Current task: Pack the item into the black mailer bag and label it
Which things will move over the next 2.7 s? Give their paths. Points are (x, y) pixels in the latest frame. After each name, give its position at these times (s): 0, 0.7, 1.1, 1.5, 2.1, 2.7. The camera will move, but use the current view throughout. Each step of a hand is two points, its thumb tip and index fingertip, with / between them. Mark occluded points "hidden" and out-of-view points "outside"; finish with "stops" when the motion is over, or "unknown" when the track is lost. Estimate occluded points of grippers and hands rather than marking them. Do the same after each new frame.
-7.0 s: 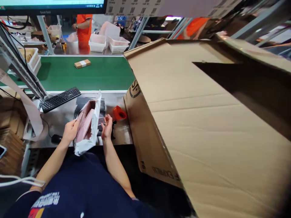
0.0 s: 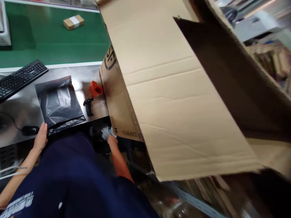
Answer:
black mailer bag: (60, 105) (61, 106) (61, 113) (60, 109) (59, 108) (57, 109)
left hand: (46, 135)/(47, 124) (45, 134)/(55, 126) (43, 140)/(54, 132) (43, 141)/(51, 131) unknown

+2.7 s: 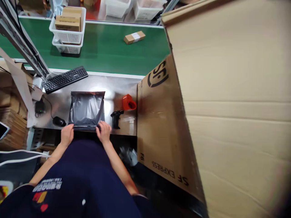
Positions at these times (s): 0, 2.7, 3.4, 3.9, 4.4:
black mailer bag: (87, 110) (92, 106) stops
white shipping label: hidden hidden hidden (80, 76) (91, 98)
left hand: (73, 129)/(74, 125) outside outside (64, 79)/(64, 78) (82, 103)/(76, 104)

